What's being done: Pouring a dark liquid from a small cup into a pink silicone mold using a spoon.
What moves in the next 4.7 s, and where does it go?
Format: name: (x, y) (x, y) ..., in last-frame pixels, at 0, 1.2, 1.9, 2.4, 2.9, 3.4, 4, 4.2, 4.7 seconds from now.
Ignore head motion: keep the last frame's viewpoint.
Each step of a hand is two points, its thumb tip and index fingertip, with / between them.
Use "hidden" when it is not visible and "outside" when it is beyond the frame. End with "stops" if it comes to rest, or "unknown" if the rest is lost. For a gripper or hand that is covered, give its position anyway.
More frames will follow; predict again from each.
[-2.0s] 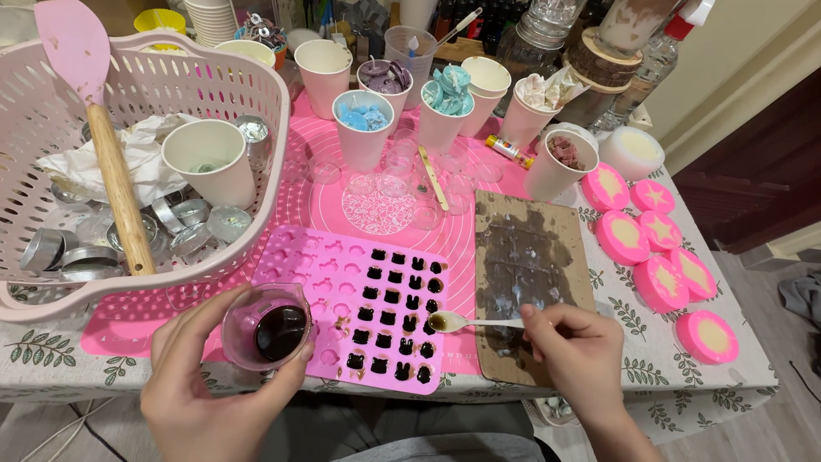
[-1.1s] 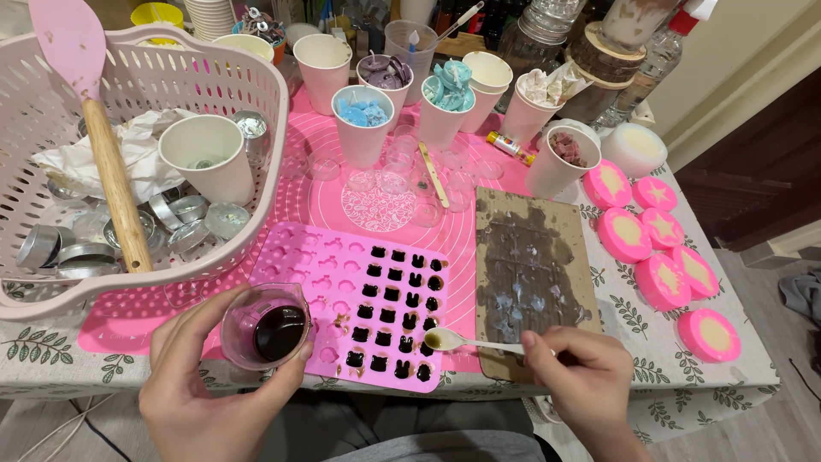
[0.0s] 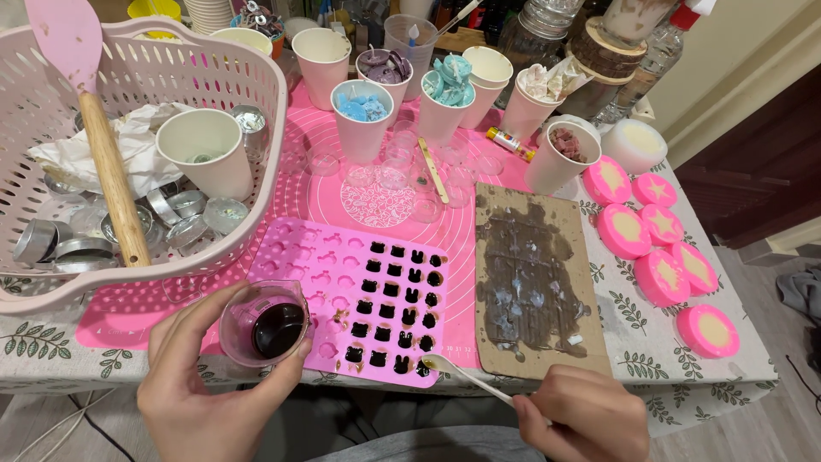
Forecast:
small clear plastic cup: (263, 325) (250, 350) (264, 342) (245, 328) (211, 340) (213, 356) (216, 360) (217, 362) (234, 357)
white plastic spoon: (481, 384) (323, 328) (303, 329) (341, 305) (376, 316) (390, 331) (369, 360) (361, 373) (370, 322)
left hand: (295, 342)/(237, 289) (282, 362)/(222, 311) (280, 351)/(231, 306) (277, 344)/(214, 294) (253, 347)/(176, 303) (252, 368)/(176, 320) (252, 373)/(179, 328) (254, 373)/(177, 331) (267, 372)/(199, 325)
right hand: (515, 398)/(536, 410) (381, 328)/(389, 328) (332, 305)/(342, 335) (390, 278)/(394, 305) (423, 291)/(427, 321) (425, 314)/(425, 338) (400, 369)/(410, 371) (390, 391)/(404, 390) (428, 326)/(436, 341)

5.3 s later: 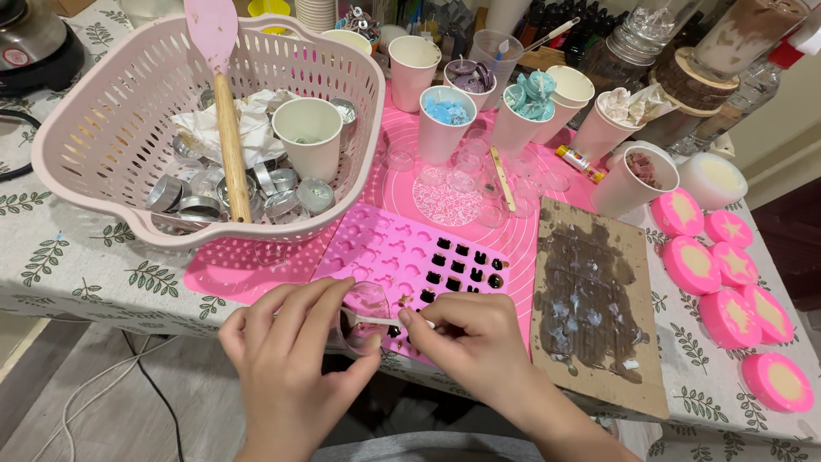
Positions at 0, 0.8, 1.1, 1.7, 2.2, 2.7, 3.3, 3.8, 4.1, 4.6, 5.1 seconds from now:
small clear plastic cup: (361, 318) (331, 313) (310, 316) (309, 322) (316, 322) (352, 326) (371, 313) (341, 287) (323, 284) (303, 284) (303, 283)
white plastic spoon: (385, 321) (418, 302) (441, 310) (447, 328) (449, 316) (410, 324) (391, 312) (401, 284) (420, 272) (449, 288) (451, 293)
left hand: (370, 334)/(343, 283) (355, 333)/(311, 279) (338, 333)/(289, 281) (334, 338)/(285, 288) (340, 341)/(293, 287) (376, 347)/(334, 289) (379, 328)/(350, 277) (368, 308)/(328, 253) (354, 301)/(309, 250) (329, 299)/(282, 253) (329, 300)/(279, 250)
right hand: (408, 318)/(420, 328) (471, 285)/(472, 313) (487, 295)/(487, 324) (481, 323)/(482, 344) (494, 306)/(492, 337) (451, 326)/(456, 335) (415, 298)/(421, 322) (449, 264)/(454, 293) (471, 254)/(475, 286) (488, 275)/(486, 303) (488, 289)/(486, 307)

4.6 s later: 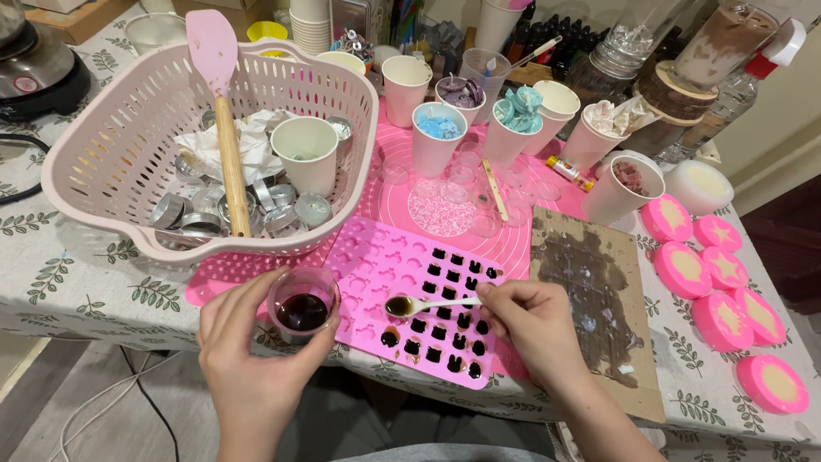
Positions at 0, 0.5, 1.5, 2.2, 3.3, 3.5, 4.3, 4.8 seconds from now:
small clear plastic cup: (303, 304) (303, 303) (312, 300) (356, 303) (330, 293) (318, 291) (314, 279) (323, 277)
white plastic spoon: (446, 303) (448, 308) (454, 298) (380, 305) (396, 287) (409, 281) (454, 286) (449, 293)
left hand: (329, 318)/(282, 274) (328, 319)/(280, 272) (339, 314)/(288, 266) (367, 324)/(338, 269) (355, 315)/(313, 262) (347, 310)/(302, 259) (340, 302)/(293, 245) (346, 300)/(303, 245)
right hand: (484, 290)/(483, 317) (484, 304)/(484, 321) (493, 298)/(495, 317) (399, 307)/(412, 314) (441, 270)/(443, 297) (459, 263)/(461, 293) (488, 278)/(484, 296) (478, 302)/(487, 308)

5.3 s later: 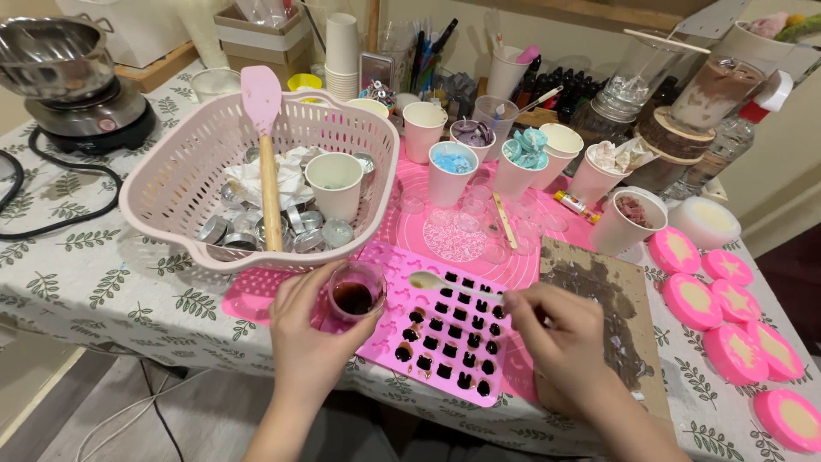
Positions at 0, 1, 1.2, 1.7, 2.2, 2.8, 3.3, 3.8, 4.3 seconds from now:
small clear plastic cup: (354, 293) (371, 290) (372, 287) (365, 298) stops
white plastic spoon: (467, 290) (391, 287) (396, 282) (429, 270) (470, 274) (472, 292) (471, 295) (471, 296) (463, 314)
left hand: (376, 313)/(339, 263) (384, 307)/(360, 258) (386, 306)/(363, 257) (388, 311)/(350, 266) (384, 314)/(343, 267) stops
right hand: (510, 297)/(511, 303) (409, 272)/(421, 293) (416, 267)/(425, 291) (471, 254)/(477, 281) (509, 262)/(512, 285) (506, 282)/(509, 302) (503, 285)/(506, 308) (502, 295)/(504, 306) (486, 332)/(502, 334)

